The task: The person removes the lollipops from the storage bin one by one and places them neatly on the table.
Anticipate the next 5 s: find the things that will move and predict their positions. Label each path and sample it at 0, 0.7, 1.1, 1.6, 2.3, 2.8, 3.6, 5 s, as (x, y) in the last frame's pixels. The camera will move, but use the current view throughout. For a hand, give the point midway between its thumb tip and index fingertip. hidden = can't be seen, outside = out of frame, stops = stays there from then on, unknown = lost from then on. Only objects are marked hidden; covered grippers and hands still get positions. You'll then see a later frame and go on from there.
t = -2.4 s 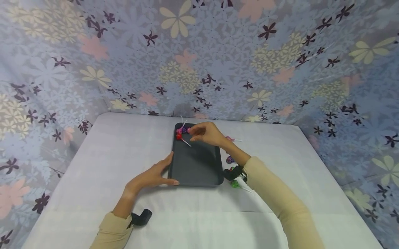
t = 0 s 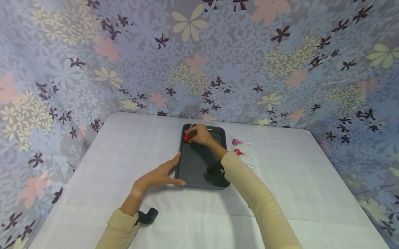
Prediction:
red lollipop: (187, 139) (192, 136) (202, 135) (221, 132) (248, 137) (256, 143) (255, 145) hidden
right hand: (193, 139) (198, 137) (209, 135) (226, 132) (253, 137) (260, 142) (260, 143) (232, 130)

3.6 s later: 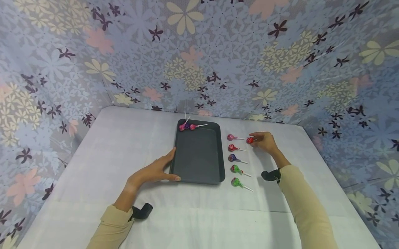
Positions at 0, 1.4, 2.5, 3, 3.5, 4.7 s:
pink lollipop: (193, 127) (193, 127) (193, 130) (193, 131) (193, 135) (199, 136)
right hand: (255, 139) (227, 126) (201, 126) (199, 131) (200, 135) (205, 136)

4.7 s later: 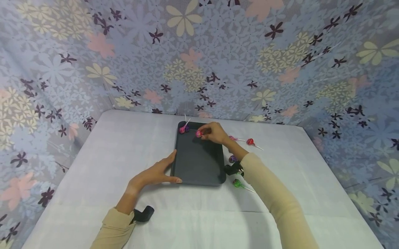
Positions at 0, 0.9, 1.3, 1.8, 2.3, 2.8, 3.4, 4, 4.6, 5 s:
pink lollipop: (199, 134) (221, 131) (238, 135) (249, 142) (252, 149) stops
right hand: (205, 134) (227, 131) (244, 136) (256, 143) (259, 149) stops

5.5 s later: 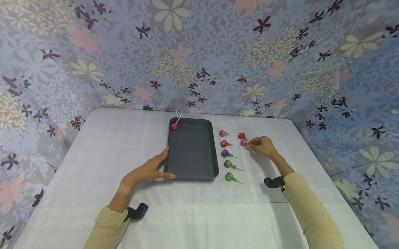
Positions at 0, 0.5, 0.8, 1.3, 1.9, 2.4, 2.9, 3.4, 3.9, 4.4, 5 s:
purple lollipop: (179, 125) (179, 125) (179, 125) (179, 125) (179, 125) (179, 126) (180, 128) (181, 127) (181, 127) (184, 130) (208, 132)
right hand: (252, 145) (250, 137) (240, 131) (213, 126) (189, 126) (185, 124) (187, 128) (184, 128) (186, 128) (190, 128) (213, 131)

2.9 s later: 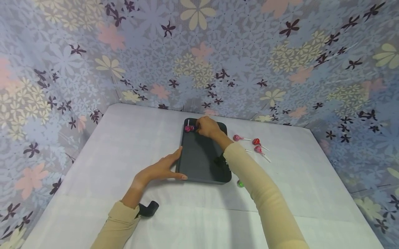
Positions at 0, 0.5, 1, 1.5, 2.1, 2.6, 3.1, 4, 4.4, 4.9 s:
purple lollipop: (194, 128) (195, 127) (196, 127) (199, 130) (222, 134) (237, 141) (254, 154) (257, 158) stops
right hand: (202, 129) (198, 129) (200, 128) (205, 129) (228, 134) (242, 141) (260, 154) (264, 158) (268, 147) (266, 150)

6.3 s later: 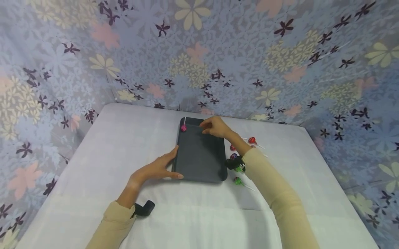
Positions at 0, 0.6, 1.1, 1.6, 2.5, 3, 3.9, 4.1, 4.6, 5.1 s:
pink lollipop: (184, 128) (184, 128) (186, 129) (184, 131) (204, 133) (228, 141) (252, 159) (255, 162) (257, 169) (257, 169)
right hand: (207, 130) (191, 128) (196, 130) (192, 131) (210, 133) (234, 141) (259, 160) (260, 163) (264, 170) (264, 168)

